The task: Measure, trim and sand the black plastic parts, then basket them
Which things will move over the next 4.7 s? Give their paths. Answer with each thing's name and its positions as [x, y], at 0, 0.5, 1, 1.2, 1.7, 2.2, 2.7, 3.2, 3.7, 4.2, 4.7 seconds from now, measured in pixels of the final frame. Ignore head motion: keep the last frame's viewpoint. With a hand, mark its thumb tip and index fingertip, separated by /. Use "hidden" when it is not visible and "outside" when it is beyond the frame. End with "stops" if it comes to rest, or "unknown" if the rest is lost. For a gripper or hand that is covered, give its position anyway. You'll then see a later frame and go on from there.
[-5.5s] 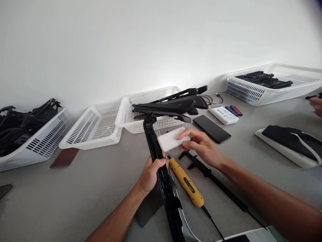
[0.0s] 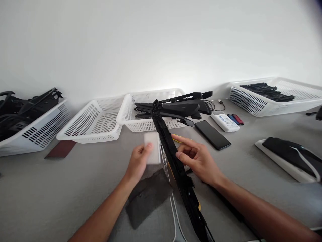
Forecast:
long black plastic part: [178, 168] [178, 171] [183, 171] [183, 170] [179, 169] [183, 173] [180, 167] [167, 167] stops
white and gray sanding block: [152, 148] [146, 138] [165, 153] [153, 144] [160, 161] [169, 162] [173, 143] [176, 145] [178, 142] [176, 144] [177, 144]
left hand: [155, 143]/[155, 152] [147, 139]/[145, 135] [168, 155]/[163, 148] [158, 144]/[154, 145] [160, 154]/[168, 165] [164, 149]/[170, 165] [171, 159]/[179, 152] [174, 159]/[172, 146] [173, 158]/[170, 148] stops
right hand: [176, 152]/[170, 136] [173, 156]/[165, 144] [177, 150]/[170, 138] [176, 150]/[169, 137] [175, 151]/[170, 134] [172, 155]/[175, 157] [179, 143]/[179, 147] [179, 142]/[181, 148] [182, 140]/[184, 146] [180, 142]/[182, 147] [178, 142]/[182, 149]

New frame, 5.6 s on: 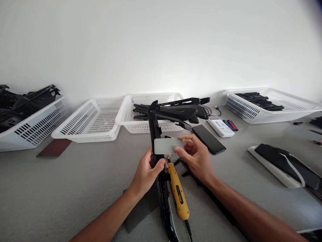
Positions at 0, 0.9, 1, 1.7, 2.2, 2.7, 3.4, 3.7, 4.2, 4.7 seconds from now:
white and gray sanding block: [169, 146] [166, 151] [168, 149] [177, 140] [170, 154] [169, 149] [168, 147] [168, 152] [164, 155] [171, 148]
left hand: [166, 158]/[165, 154] [165, 160]/[165, 156] [165, 159]/[165, 155] [171, 167]/[173, 154] [173, 165]/[173, 163] [172, 164]/[169, 163] [170, 162]/[167, 163] [169, 162]/[168, 160] [172, 166]/[170, 164] [171, 165]/[169, 163]
right hand: [174, 148]/[177, 141] [174, 147]/[177, 142] [174, 148]/[178, 142] [182, 139]/[185, 135] [177, 145]/[179, 156] [175, 143]/[184, 155] [175, 144]/[184, 155] [173, 146]/[183, 156] [172, 150]/[183, 157] [176, 144]/[186, 154]

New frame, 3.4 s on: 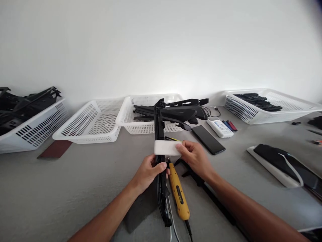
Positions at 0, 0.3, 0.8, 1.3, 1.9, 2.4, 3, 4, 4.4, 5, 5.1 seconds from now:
white and gray sanding block: [168, 148] [168, 152] [164, 156] [171, 149] [170, 149] [162, 157] [183, 131] [164, 153] [162, 153] [162, 151] [163, 148]
left hand: [170, 163]/[168, 164] [169, 163]/[168, 161] [172, 166]/[171, 165] [172, 166]/[169, 164] [174, 169]/[171, 164] [172, 167]/[169, 165] [172, 165]/[170, 157] [170, 164]/[168, 166] [168, 163]/[166, 167] [170, 164]/[166, 166] [171, 165]/[169, 164]
right hand: [175, 145]/[184, 156] [173, 147]/[183, 157] [172, 151]/[183, 158] [175, 144]/[186, 155] [174, 145]/[184, 156] [171, 148]/[182, 158] [191, 136]/[189, 134] [172, 155]/[171, 147] [172, 156]/[171, 148] [171, 155]/[171, 147] [171, 154]/[170, 146]

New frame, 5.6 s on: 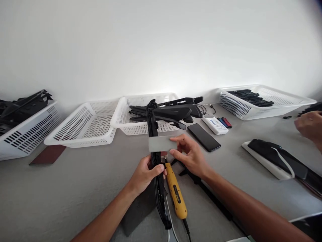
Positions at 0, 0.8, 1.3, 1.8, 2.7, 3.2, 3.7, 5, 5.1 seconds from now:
long black plastic part: [156, 161] [155, 155] [155, 151] [154, 148] [154, 147] [155, 147] [152, 143] [154, 143] [155, 142]
white and gray sanding block: [163, 143] [174, 151] [174, 147] [176, 147] [169, 151] [172, 148] [168, 149] [175, 145] [167, 152]
left hand: [167, 165]/[165, 164] [167, 168]/[165, 151] [160, 159]/[162, 148] [157, 154]/[161, 147] [156, 153]/[161, 144] [156, 152]/[160, 146] [154, 150]/[157, 143] stops
right hand: [170, 149]/[169, 142] [176, 140]/[181, 150] [175, 144]/[174, 142] [174, 146]/[175, 143] [171, 147]/[170, 144] [173, 144]/[172, 141] [170, 147]/[168, 139] [173, 153]/[170, 149] [171, 156]/[167, 153]

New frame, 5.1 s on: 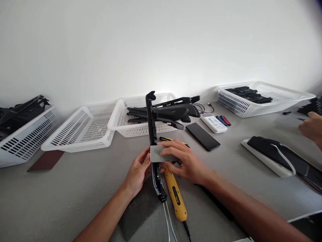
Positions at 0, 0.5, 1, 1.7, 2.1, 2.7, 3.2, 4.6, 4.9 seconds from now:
long black plastic part: [153, 144] [147, 143] [151, 142] [156, 140] [155, 138] [152, 136] [150, 137] [149, 135] [149, 134]
white and gray sanding block: [165, 153] [174, 145] [168, 156] [166, 156] [167, 152] [157, 148] [155, 149] [155, 151] [155, 145]
left hand: [153, 153]/[156, 146] [147, 149]/[152, 145] unknown
right hand: [170, 158]/[165, 154] [172, 155]/[168, 151] [168, 146]/[167, 151] [166, 148]/[169, 145] [166, 146]/[170, 145] [156, 145]/[164, 141] [158, 142]/[170, 144] [157, 142]/[168, 143] [154, 140]/[167, 142]

